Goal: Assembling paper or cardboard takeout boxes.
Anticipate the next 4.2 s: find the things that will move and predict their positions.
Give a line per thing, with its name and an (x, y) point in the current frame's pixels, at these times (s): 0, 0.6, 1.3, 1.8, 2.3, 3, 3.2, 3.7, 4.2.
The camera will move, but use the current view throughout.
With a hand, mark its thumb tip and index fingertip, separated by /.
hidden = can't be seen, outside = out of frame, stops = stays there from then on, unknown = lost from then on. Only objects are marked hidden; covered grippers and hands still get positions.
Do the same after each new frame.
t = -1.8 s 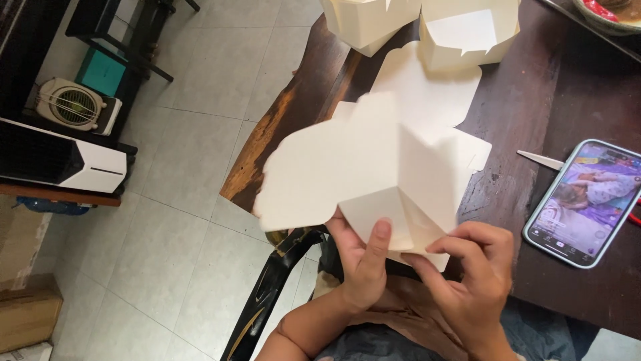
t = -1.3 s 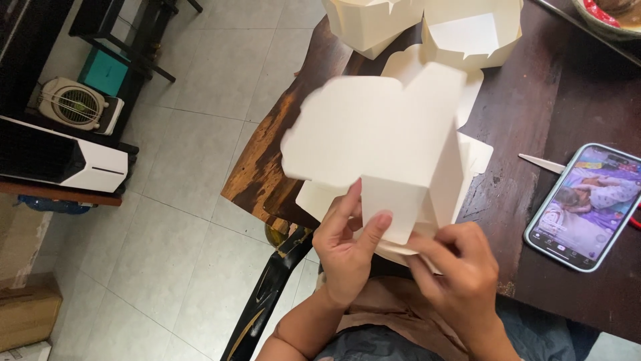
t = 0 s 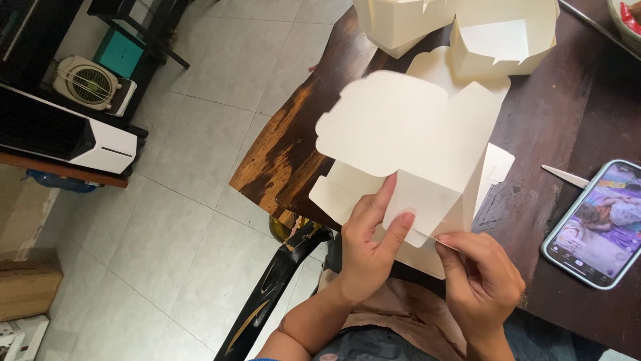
white paper takeout box with lid flap: (416, 160) (409, 160) (412, 166) (404, 170) (416, 171) (416, 168) (428, 163) (391, 158) (429, 209)
left hand: (410, 216)/(394, 176) (399, 211)/(380, 169) (424, 232)/(423, 210) (430, 242)/(426, 217) (421, 240)/(407, 190) (441, 250)/(411, 193) (415, 233)/(411, 200) (401, 236)/(401, 223) (379, 212)/(387, 222)
right hand: (439, 243)/(443, 242) (436, 250)/(435, 250) (445, 241)/(455, 234) (447, 246)/(444, 236) (454, 245)/(452, 232) (445, 247)/(447, 235) (459, 246)/(461, 238) (517, 242)/(534, 220) (495, 247)/(464, 205)

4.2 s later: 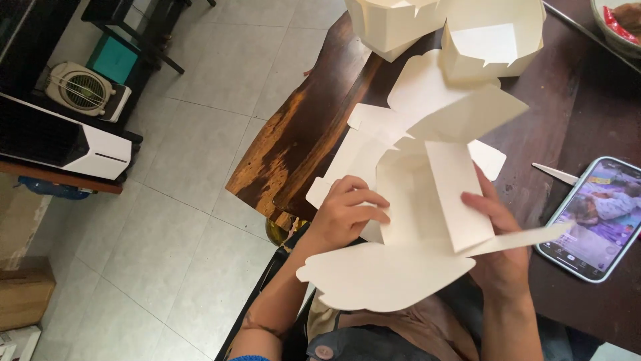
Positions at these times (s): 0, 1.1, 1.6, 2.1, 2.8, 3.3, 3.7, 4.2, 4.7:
white paper takeout box with lid flap: (426, 209) (411, 173) (415, 194) (422, 198) (428, 203) (436, 202) (423, 192) (427, 187) (435, 185)
left hand: (376, 213)/(385, 222) (415, 242)/(397, 197) (426, 250)/(429, 222) (428, 251)/(424, 237) (425, 260)/(439, 243) (443, 265)/(453, 235) (421, 228)/(411, 187) (440, 241)/(440, 205) (435, 226)/(434, 206)
right hand: (489, 244)/(460, 203) (434, 247)/(495, 186) (439, 245)/(474, 194) (448, 243)/(484, 191) (442, 247)/(470, 205) (457, 237)/(491, 203) (431, 241)/(453, 228) (452, 231)/(473, 222) (473, 229)/(490, 199)

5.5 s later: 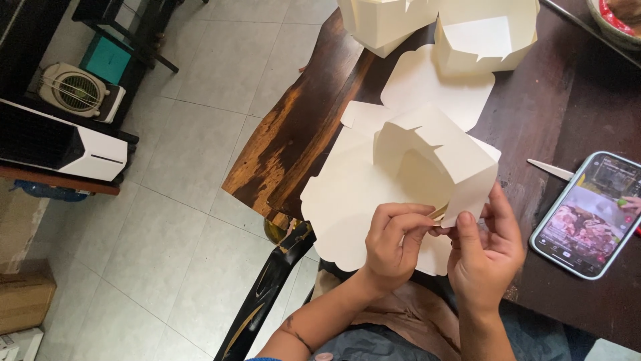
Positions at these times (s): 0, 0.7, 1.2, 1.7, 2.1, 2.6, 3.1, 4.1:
white paper takeout box with lid flap: (416, 183) (416, 180) (422, 181) (411, 172) (435, 180) (447, 171) (478, 167) (474, 173)
left hand: (430, 223)/(429, 219) (426, 221)/(426, 218) (426, 220)/(425, 213) (429, 217)/(438, 204) (435, 220)/(426, 219) (445, 204)/(427, 219) (460, 254)/(415, 169) (458, 229)/(446, 211)
right hand: (465, 217)/(489, 181) (464, 217)/(470, 192) (470, 229)/(509, 172) (459, 249)/(499, 191) (438, 247)/(507, 189) (439, 236)/(455, 226) (476, 229)/(487, 202) (488, 212)/(505, 208)

